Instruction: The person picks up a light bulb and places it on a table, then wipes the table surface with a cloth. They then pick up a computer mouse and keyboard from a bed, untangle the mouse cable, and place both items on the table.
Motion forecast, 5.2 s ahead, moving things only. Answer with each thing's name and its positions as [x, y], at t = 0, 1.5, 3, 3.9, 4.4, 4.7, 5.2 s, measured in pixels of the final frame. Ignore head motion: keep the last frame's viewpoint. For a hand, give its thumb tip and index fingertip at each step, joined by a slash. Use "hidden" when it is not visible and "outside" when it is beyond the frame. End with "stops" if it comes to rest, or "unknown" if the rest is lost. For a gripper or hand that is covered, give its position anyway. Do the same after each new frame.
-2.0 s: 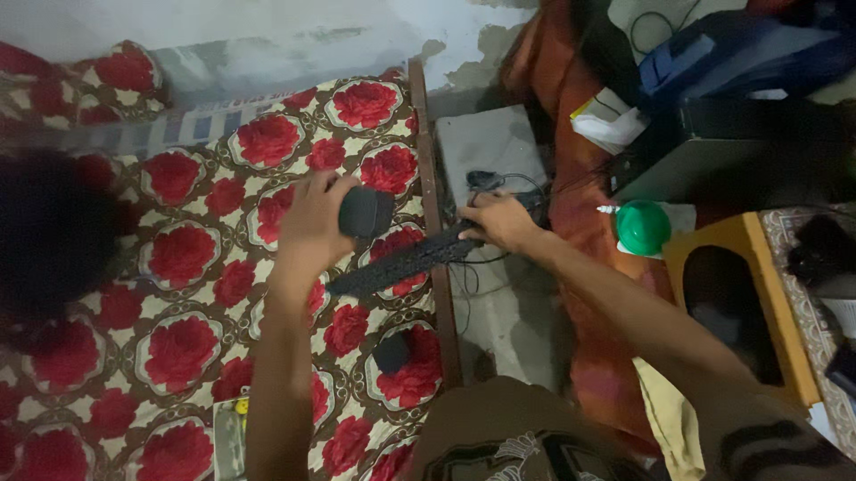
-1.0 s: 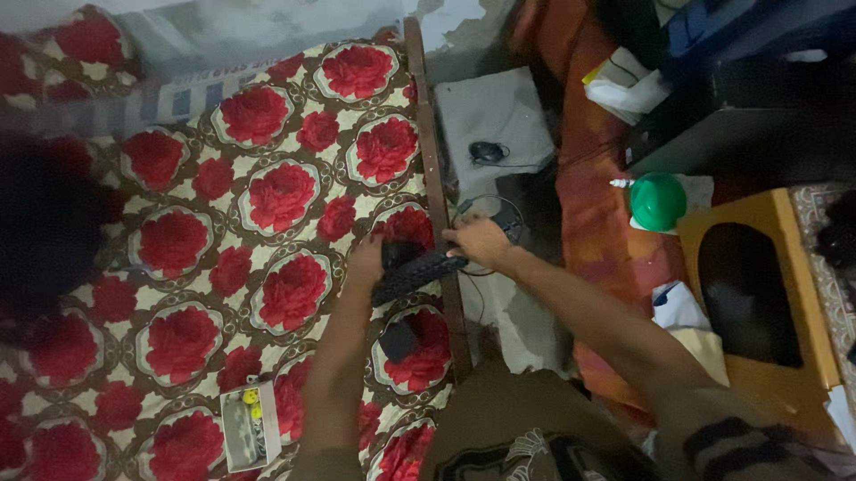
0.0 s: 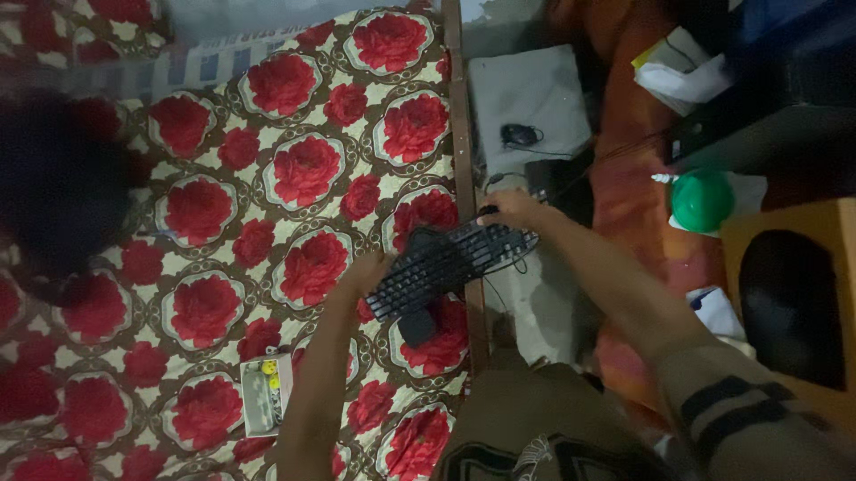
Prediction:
black Dell keyboard: [448, 262] [407, 287] [380, 363] [240, 364] [446, 231] [503, 159] [594, 147]
left hand: [392, 257]/[385, 265] [362, 283]/[358, 279] [324, 326]/[308, 341] [228, 398]/[221, 398] [348, 314]/[369, 318] [432, 264]/[448, 278] [436, 201]/[424, 167]
right hand: [481, 225]/[482, 210] [488, 266]/[480, 255] [474, 205]/[473, 196] [486, 214]/[488, 199] [523, 186]/[469, 200] [568, 167]/[529, 173] [708, 126]/[654, 118]

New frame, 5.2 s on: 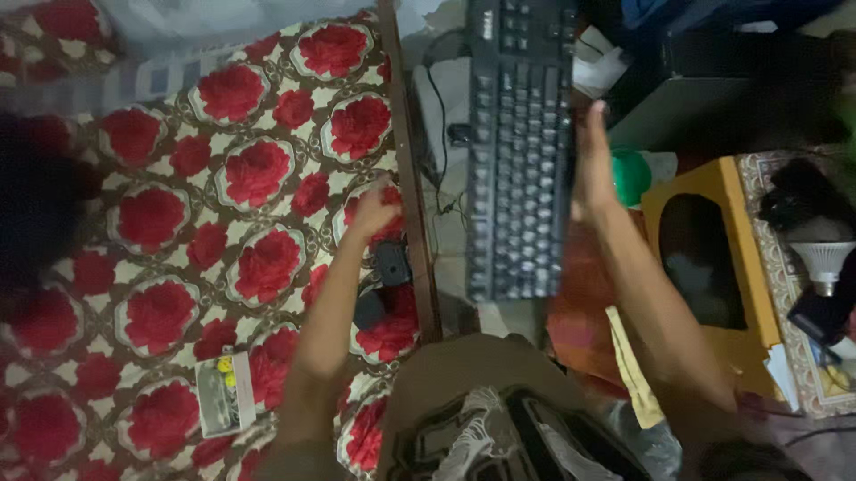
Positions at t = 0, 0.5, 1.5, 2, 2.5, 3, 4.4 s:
black Dell keyboard: [519, 140] [587, 171] [569, 175] [592, 184] [659, 208] [663, 219] [475, 219]
left hand: [397, 210]/[383, 180] [436, 232]/[440, 197] [465, 212]/[461, 223] [440, 198]/[446, 200] [460, 230]/[459, 246] [461, 241]/[461, 248] [413, 281]/[383, 270]
right hand: [596, 112]/[565, 115] [685, 129]/[601, 127] [620, 181]/[574, 160] [630, 188]/[587, 190] [713, 185]/[648, 181] [710, 206]/[654, 204] [494, 222]/[486, 222]

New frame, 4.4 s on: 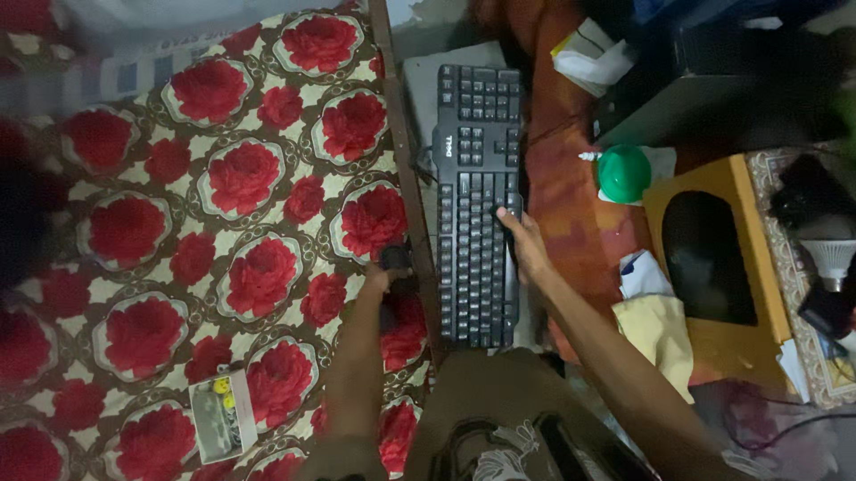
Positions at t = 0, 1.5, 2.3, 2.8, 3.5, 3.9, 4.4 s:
black Dell keyboard: [479, 207] [465, 222] [466, 227] [473, 223] [478, 222] [482, 225] [484, 227]
small black speaker: [395, 261] [359, 281] [357, 288] [355, 285] [354, 284] [349, 273] [354, 287]
left hand: [410, 270]/[377, 259] [386, 286]/[330, 286] [380, 292]/[325, 295] [380, 290]/[323, 293] [388, 303]/[329, 295] [374, 284]/[321, 275] [380, 298]/[321, 288]
right hand: [500, 211]/[490, 210] [496, 216]/[480, 219] [508, 210]/[485, 218] [519, 204]/[494, 214] [524, 206]/[497, 216] stops

